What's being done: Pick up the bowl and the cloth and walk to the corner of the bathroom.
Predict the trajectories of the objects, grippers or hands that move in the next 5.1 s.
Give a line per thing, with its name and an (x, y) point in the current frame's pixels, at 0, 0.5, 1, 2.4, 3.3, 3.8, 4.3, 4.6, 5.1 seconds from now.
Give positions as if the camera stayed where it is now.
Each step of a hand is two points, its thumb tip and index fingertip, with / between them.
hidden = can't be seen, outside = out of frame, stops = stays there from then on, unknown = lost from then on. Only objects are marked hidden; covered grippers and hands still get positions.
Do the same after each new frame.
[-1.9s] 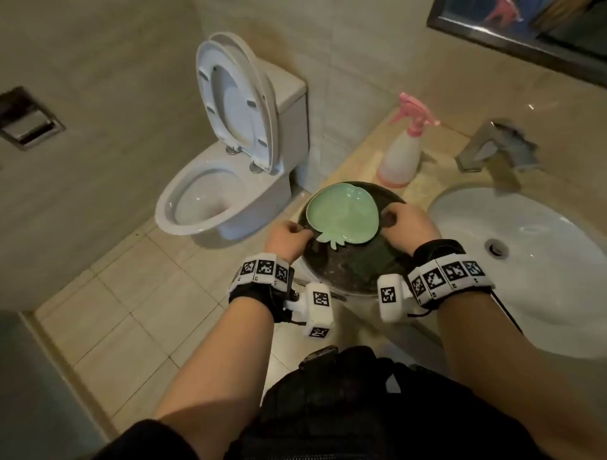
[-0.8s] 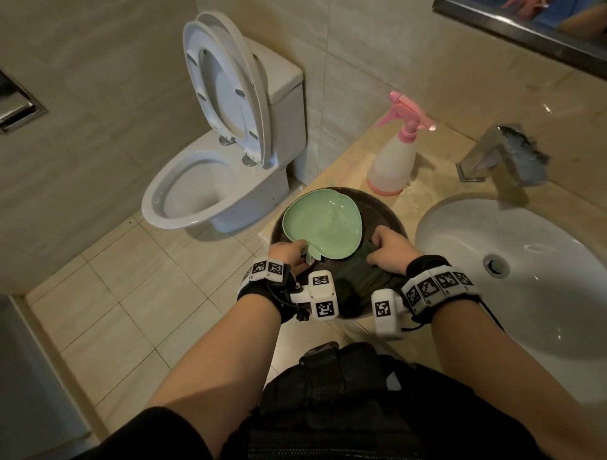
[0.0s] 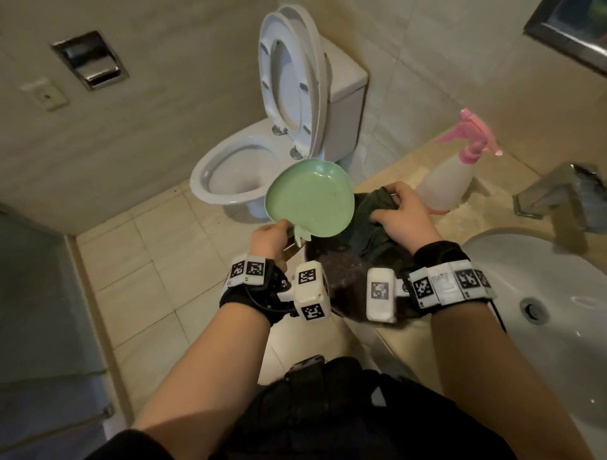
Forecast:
light green apple-shaped bowl: (310, 198) (136, 225) outside outside hidden hidden hidden hidden hidden
dark green cloth: (370, 223) (206, 221) outside outside hidden hidden hidden hidden hidden
left hand: (293, 228)/(295, 228) (132, 266)/(134, 265) outside outside unknown
right hand: (371, 213)/(376, 194) (205, 206)/(202, 185) outside outside unknown

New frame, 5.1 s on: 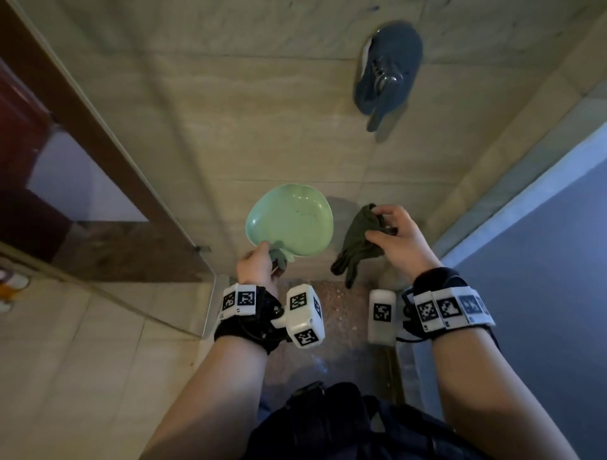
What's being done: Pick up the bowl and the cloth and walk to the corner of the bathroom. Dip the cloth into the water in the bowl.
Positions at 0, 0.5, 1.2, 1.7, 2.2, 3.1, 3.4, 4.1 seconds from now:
light green apple-shaped bowl: (289, 220) (281, 245) (263, 275) (266, 280) (265, 281) (265, 311) stops
dark green cloth: (360, 242) (353, 255) (311, 305) (304, 287) (297, 283) (285, 317) stops
left hand: (274, 248)/(276, 249) (267, 270)/(265, 274) (252, 291)/(252, 293) (258, 291)/(257, 292) (257, 292)/(258, 293) (255, 318)/(250, 322) (265, 298)/(267, 294) (277, 293)/(277, 299)
right hand: (366, 229)/(371, 212) (366, 234)/(361, 229) (324, 275)/(334, 275) (305, 277)/(308, 277) (303, 268)/(300, 269) (284, 307)/(278, 300) (279, 298)/(278, 296) (276, 308)/(276, 308)

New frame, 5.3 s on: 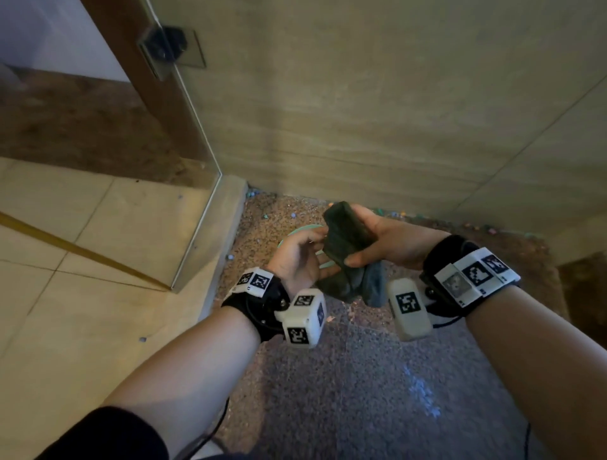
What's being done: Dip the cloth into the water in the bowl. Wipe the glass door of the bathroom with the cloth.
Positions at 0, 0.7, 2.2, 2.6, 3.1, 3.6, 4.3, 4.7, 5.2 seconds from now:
dark green cloth: (351, 254) (329, 272) (367, 224) outside hidden hidden hidden hidden hidden
left hand: (329, 239)/(340, 231) (285, 273)/(273, 274) (290, 239)/(287, 257) outside/(347, 63) unknown
right hand: (344, 264)/(327, 219) (327, 281)/(317, 253) (372, 231)/(355, 214) outside unknown

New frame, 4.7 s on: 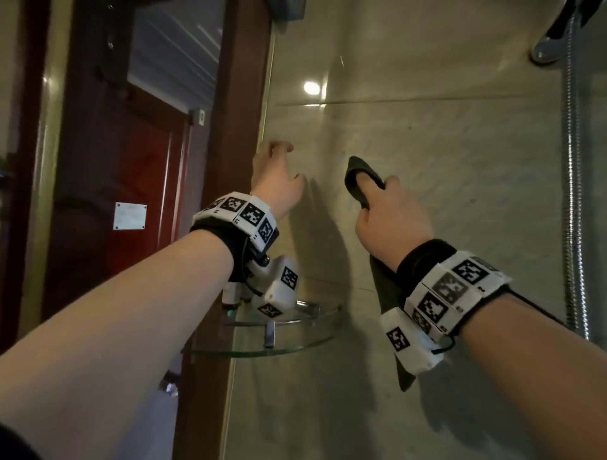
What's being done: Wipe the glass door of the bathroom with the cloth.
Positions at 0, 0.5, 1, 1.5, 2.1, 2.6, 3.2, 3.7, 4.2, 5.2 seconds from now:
dark green cloth: (382, 275) (357, 217) (352, 204) (354, 184) (347, 198) (324, 212) (328, 243) (341, 249) (335, 249) (322, 248)
left hand: (297, 172)/(289, 147) (288, 169)/(275, 135) (296, 174)/(276, 135) (295, 175)/(277, 137) (295, 175)/(278, 137) (294, 198)/(273, 156) (287, 199)/(274, 157) (283, 188)/(275, 156) (279, 189)/(275, 156) (270, 191)/(271, 158)
right hand: (366, 205)/(358, 171) (336, 154)/(328, 124) (327, 152)/(323, 145) (333, 129)/(333, 128) (325, 149)/(325, 147) (297, 166)/(304, 164) (295, 198)/(302, 199) (317, 189)/(308, 166) (311, 199)/(308, 189) (285, 203)/(293, 206)

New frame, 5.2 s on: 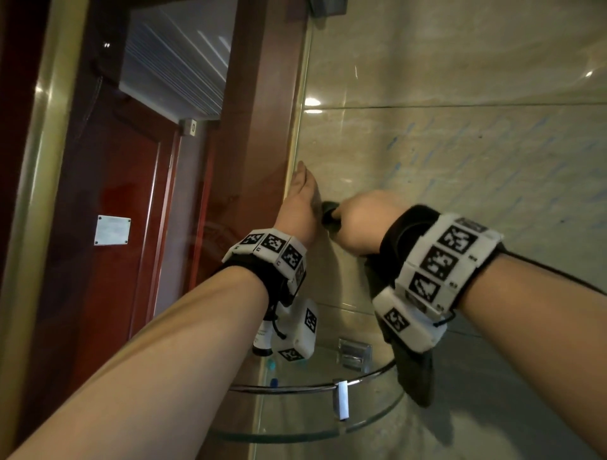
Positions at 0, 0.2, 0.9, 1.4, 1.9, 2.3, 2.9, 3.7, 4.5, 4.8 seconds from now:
dark green cloth: (378, 277) (386, 316) (403, 312) (403, 330) (410, 368) (408, 378) (401, 401) (401, 384) (401, 372) (405, 364)
left hand: (303, 207)/(305, 169) (311, 203)/(305, 168) (332, 211)/(309, 170) (333, 211)/(310, 170) (342, 222)/(309, 171) stops
right hand: (332, 223)/(338, 226) (341, 260)/(342, 260) (368, 247)/(355, 233) (368, 265)/(353, 248) (370, 303)/(358, 301) (372, 298)/(351, 282) (380, 305)/(373, 275) (384, 294)/(377, 260) (381, 288)/(372, 265) (389, 285)/(380, 253)

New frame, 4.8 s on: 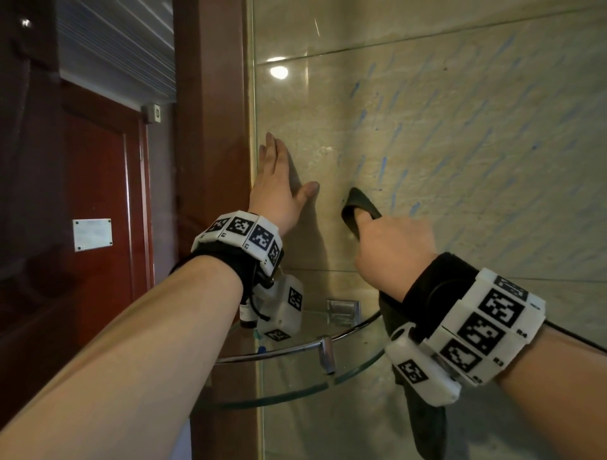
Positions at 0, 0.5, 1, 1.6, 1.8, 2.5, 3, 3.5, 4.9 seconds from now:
dark green cloth: (392, 313) (393, 313) (391, 323) (388, 311) (381, 293) (392, 318) (430, 346) (425, 369) (434, 382)
left hand: (313, 182)/(275, 138) (313, 182)/(275, 139) (313, 182)/(276, 139) (313, 182)/(275, 139) (313, 182)/(276, 140) (313, 182)/(277, 140) (331, 206)/(282, 148) (329, 230)/(284, 156) (336, 243)/(288, 161)
right hand: (368, 239)/(357, 209) (372, 242)/(371, 213) (360, 249)/(335, 229) (357, 233)/(339, 210) (360, 226)/(360, 219) (358, 233)/(364, 235) (393, 266)/(350, 235) (390, 282)/(358, 252) (403, 287)/(366, 265)

